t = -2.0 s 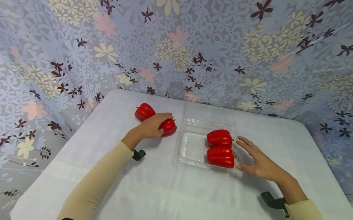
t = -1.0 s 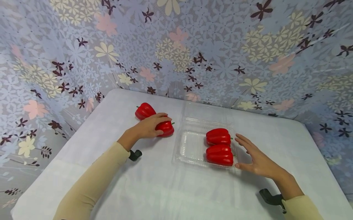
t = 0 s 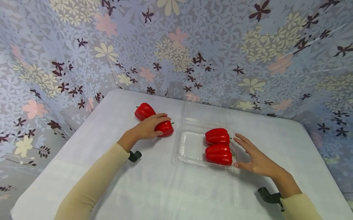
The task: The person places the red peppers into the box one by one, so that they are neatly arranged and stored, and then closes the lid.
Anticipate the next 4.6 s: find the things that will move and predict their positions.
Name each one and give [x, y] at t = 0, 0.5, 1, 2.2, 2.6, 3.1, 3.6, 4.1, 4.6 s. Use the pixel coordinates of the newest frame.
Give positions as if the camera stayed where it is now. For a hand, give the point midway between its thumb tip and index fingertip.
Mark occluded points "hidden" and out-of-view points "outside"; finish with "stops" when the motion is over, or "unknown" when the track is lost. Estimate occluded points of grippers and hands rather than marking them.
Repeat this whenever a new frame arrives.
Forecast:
red bell pepper: [163, 128] [163, 128] [163, 129] [172, 126] [188, 133] [190, 133] [192, 134] stops

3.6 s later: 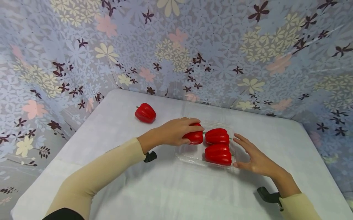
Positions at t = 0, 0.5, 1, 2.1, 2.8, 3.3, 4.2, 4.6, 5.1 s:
left hand: [201, 137] [204, 136] [203, 137] [203, 136] [186, 130] [155, 107] [148, 109] [148, 109] [151, 111]

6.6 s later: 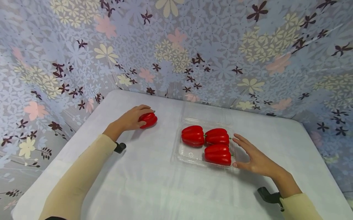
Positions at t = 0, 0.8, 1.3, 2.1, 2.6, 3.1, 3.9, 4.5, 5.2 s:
red bell pepper: [147, 120] [148, 120] [159, 121] [180, 134] [190, 143] [191, 148] stops
left hand: [155, 119] [155, 118] [166, 122] [188, 135] [197, 144] [199, 148] [199, 150] [199, 153] [199, 153]

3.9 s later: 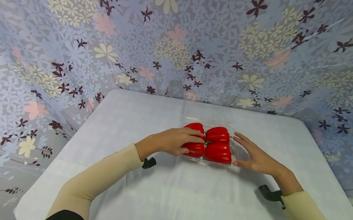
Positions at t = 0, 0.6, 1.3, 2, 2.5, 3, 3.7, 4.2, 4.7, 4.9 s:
left hand: [199, 147] [199, 151] [200, 151] [199, 146] [189, 131] [178, 112] [185, 109] [188, 112] [188, 111] [188, 109]

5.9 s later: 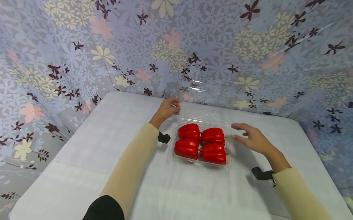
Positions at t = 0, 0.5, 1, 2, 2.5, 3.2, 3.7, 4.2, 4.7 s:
left hand: [185, 106] [185, 106] [185, 105] [184, 93] [183, 93] [185, 93] [185, 93] [184, 93] [183, 97]
right hand: [235, 130] [235, 112] [234, 113] [240, 101] [244, 101] [245, 103] [245, 103] stops

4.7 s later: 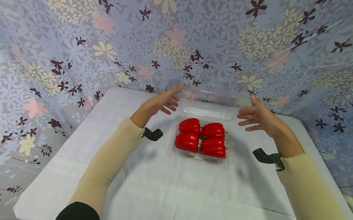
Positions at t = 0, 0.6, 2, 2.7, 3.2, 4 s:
clear plastic box with hinged lid: [204, 130] [204, 131] [202, 136] [202, 138] [201, 137] hidden
left hand: [185, 95] [184, 104] [178, 136] [179, 139] [179, 138] unknown
right hand: [247, 104] [247, 114] [237, 143] [234, 148] [233, 147] unknown

